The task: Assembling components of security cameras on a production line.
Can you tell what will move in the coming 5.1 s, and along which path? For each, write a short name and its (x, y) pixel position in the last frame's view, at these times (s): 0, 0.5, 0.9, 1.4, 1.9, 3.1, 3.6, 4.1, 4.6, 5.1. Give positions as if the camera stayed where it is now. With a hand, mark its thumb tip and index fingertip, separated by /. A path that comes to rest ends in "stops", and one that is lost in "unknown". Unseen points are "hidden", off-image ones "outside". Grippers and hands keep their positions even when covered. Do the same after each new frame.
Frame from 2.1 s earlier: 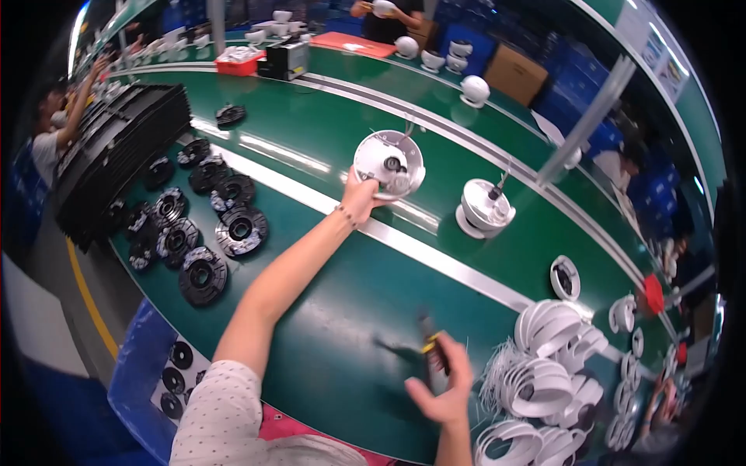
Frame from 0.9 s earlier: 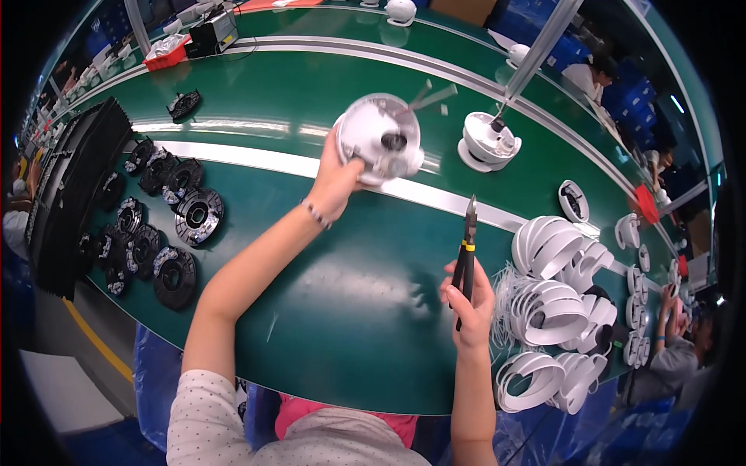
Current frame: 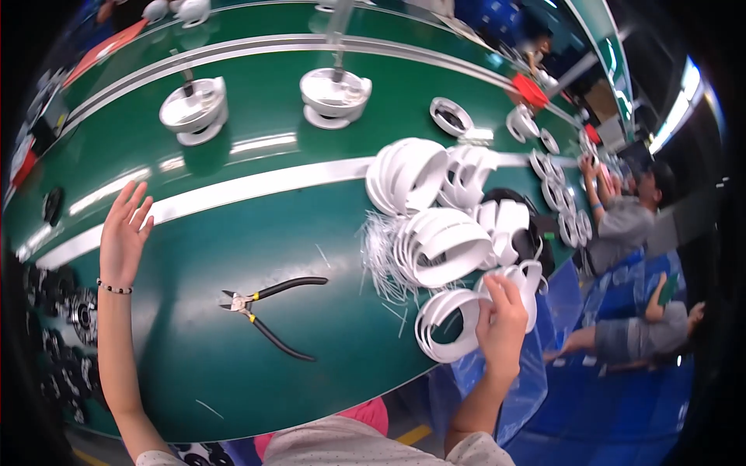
black disc with circuit board: (84, 317) (84, 317) (79, 317) (78, 316) (109, 254) (108, 266) (91, 261) (86, 259) (78, 262) (75, 265)
white plastic ring: (490, 301) (382, 332) (267, 349) (219, 364) (51, 305) (55, 272) (48, 261) (59, 260) (46, 267) (51, 267)
left hand: (125, 201)/(134, 182) (53, 317)/(37, 303) (81, 315)/(68, 288) (89, 316)/(68, 283) (109, 236)/(108, 225) (111, 238)/(135, 225) (103, 244)/(136, 224) (107, 236)/(133, 220) (101, 237)/(137, 215) (104, 235)/(138, 223)
right hand: (488, 299)/(489, 278) (520, 285)/(525, 282) (320, 297)/(327, 292) (274, 393)/(247, 299) (145, 313)/(184, 201) (136, 298)/(133, 206) (123, 280)/(143, 189) (131, 290)/(141, 201) (135, 291)/(128, 205) (145, 297)/(125, 216)

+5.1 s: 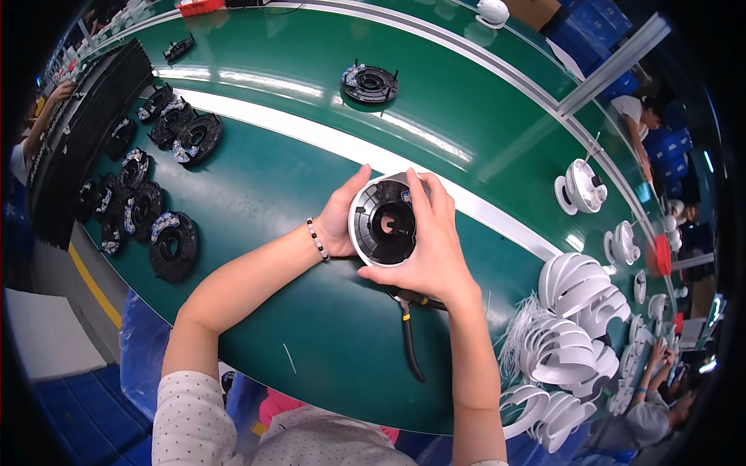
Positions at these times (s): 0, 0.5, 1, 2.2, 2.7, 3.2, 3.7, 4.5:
black disc with circuit board: (387, 221) (441, 215) (507, 176) (568, 179) stops
white plastic ring: (387, 220) (482, 214) (556, 205) (526, 157) stops
black disc with circuit board: (369, 84) (369, 84) (369, 84) (370, 144) (332, 196) (395, 226) (361, 208) (345, 199)
white plastic ring: hidden (516, 405) (516, 405) (465, 302) (444, 315) (437, 243) (373, 208) (351, 203)
left hand: (361, 158)/(416, 187) (406, 183)/(436, 175) (451, 122)/(461, 126) (360, 139)/(339, 105) (343, 180)/(338, 151) (406, 192)/(412, 187) (355, 151)/(406, 171) (340, 137)/(410, 173)
right hand: (373, 268)/(417, 173) (386, 237)/(473, 183) (471, 378)/(492, 375) (489, 330)/(509, 302) (416, 354)/(486, 287) (401, 279)/(501, 221) (357, 254)/(441, 176) (354, 256)/(428, 164)

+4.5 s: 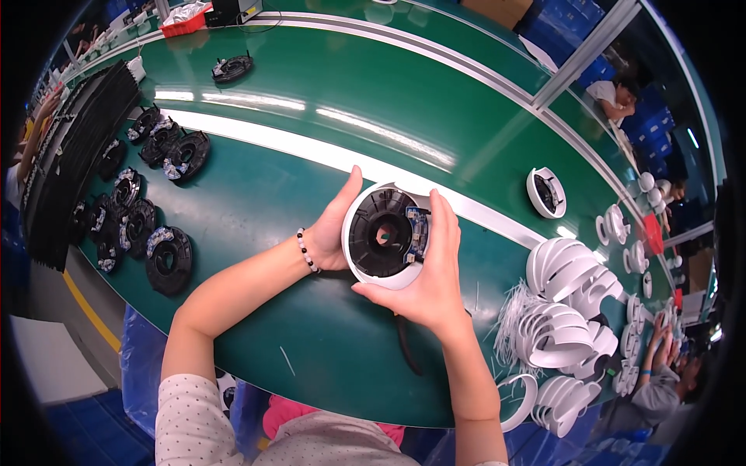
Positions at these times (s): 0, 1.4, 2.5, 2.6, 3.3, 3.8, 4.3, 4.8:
black disc with circuit board: (386, 233) (404, 118) (429, 119) stops
white plastic ring: (387, 235) (406, 119) (429, 119) stops
black disc with circuit board: (232, 69) (232, 69) (239, 79) (233, 76) (298, 116) (246, 109) (236, 128) (276, 133)
white plastic ring: (515, 402) (496, 387) (467, 366) (470, 364) (377, 225) (363, 203) (335, 167) (362, 170)
left hand: (350, 163)/(418, 197) (368, 103)/(359, 100) (234, 85)/(236, 82) (228, 85)/(230, 82) (318, 138)/(320, 121) (313, 150)/(309, 113) (283, 132)/(339, 143) (313, 186)/(317, 128)
right hand: (370, 282)/(442, 191) (461, 394)/(478, 401) (445, 398)/(450, 400) (446, 393)/(451, 395) (333, 242)/(348, 237) (341, 230)/(389, 160) (309, 196)/(368, 132) (338, 170)/(396, 144)

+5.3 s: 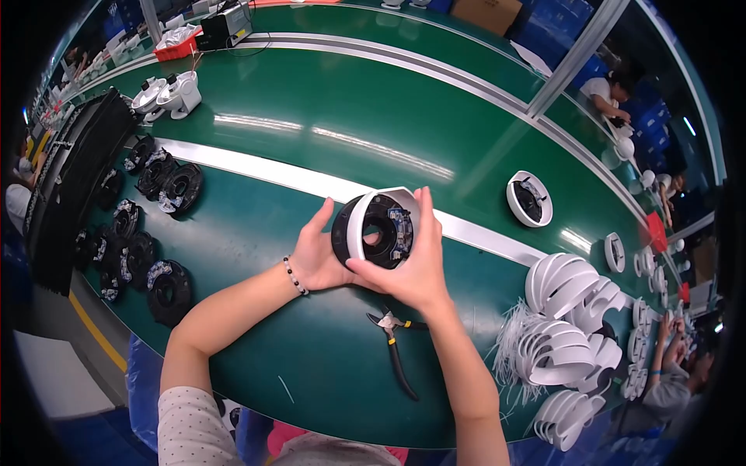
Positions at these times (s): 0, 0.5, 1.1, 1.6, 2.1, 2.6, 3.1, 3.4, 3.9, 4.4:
black and yellow cutting pliers: (399, 338) (399, 338) (399, 338) (399, 338) (399, 338) (399, 338) (399, 338) (394, 327) (397, 320) (391, 218)
black disc with circuit board: (372, 233) (355, 246) (353, 240) (358, 239) (362, 243) (368, 246) (440, 216) (428, 184) stops
white plastic ring: (384, 231) (354, 246) (361, 240) (366, 239) (360, 244) (367, 246) (444, 217) (430, 183) stops
left hand: (327, 194)/(384, 214) (329, 192)/(381, 209) (329, 189)/(381, 207) (346, 197)/(385, 207) (331, 189)/(392, 207) (349, 217)/(375, 213) (394, 170)/(413, 172) (413, 155)/(406, 149) (174, 164)/(177, 149) (224, 93)/(227, 80)
right hand: (359, 260)/(433, 191) (333, 278)/(408, 197) (336, 272)/(407, 201) (348, 277)/(406, 194) (338, 280)/(399, 194) (338, 276)/(381, 197) (392, 327)/(441, 273) (370, 396)/(399, 332) (414, 362)/(418, 314) (374, 238)/(388, 207)

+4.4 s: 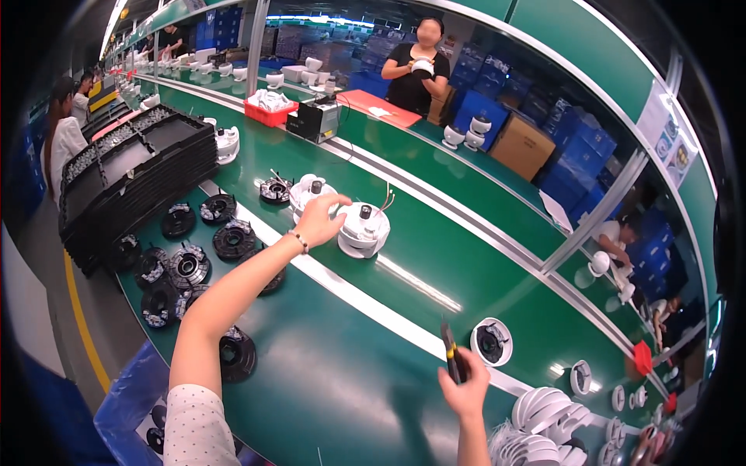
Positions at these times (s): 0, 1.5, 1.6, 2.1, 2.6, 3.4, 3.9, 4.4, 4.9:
black and yellow cutting pliers: (452, 355) (482, 218) (490, 195) (405, 207) (385, 235) (406, 251) (436, 261) (460, 242) (361, 416)
black disc with circuit board: (275, 190) (275, 190) (275, 190) (275, 190) (275, 190) (275, 190) (275, 190) (275, 190) (377, 258)
left hand: (343, 213)/(347, 202) (425, 218)/(427, 216) (441, 286)/(445, 284) (348, 252)/(360, 245) (345, 232)/(348, 230) unknown
right hand: (443, 369)/(456, 349) (479, 234)/(486, 217) (485, 214)/(494, 196) (424, 222)/(416, 200) (408, 243)/(397, 222) (428, 259)/(419, 240) (458, 272)/(451, 252) (480, 260)/(477, 230) (364, 434)/(365, 406)

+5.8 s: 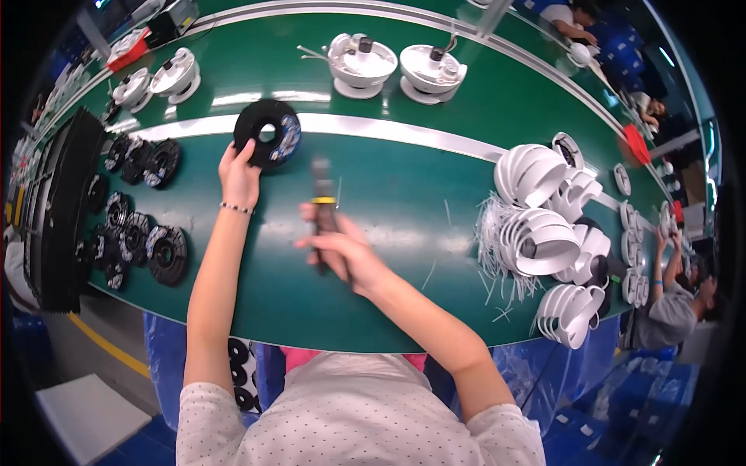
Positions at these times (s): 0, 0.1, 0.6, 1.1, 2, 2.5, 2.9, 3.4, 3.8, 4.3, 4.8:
black and yellow cutting pliers: (325, 213) (313, 203) (378, 253) (350, 246) stops
black disc with circuit board: (267, 133) (266, 135) (302, 126) (316, 142) (275, 173) (273, 162) (286, 153) (277, 165) (250, 157) (243, 148) (268, 142)
white plastic ring: hidden hidden hidden (543, 261) (432, 279) (395, 208) (366, 248) (367, 265) (337, 173) (329, 171) (303, 137)
left hand: (250, 138)/(251, 128) (246, 144)/(246, 134) (279, 130)/(280, 121) (304, 152)/(300, 141) (280, 190)/(264, 165) (280, 174)/(264, 152) (290, 176)/(275, 152) (276, 188)/(262, 160) (260, 173)/(243, 152) (265, 164)/(249, 143) (285, 181)/(278, 135)
right hand: (323, 233)/(314, 211) (311, 221)/(301, 206) (381, 274)/(397, 234) (552, 256)/(564, 239) (459, 250)/(463, 242) (392, 214)/(388, 209) (359, 225)/(354, 224) (359, 243)/(364, 235) (368, 162)/(371, 158) (330, 206)/(341, 132) (282, 173)/(341, 108)

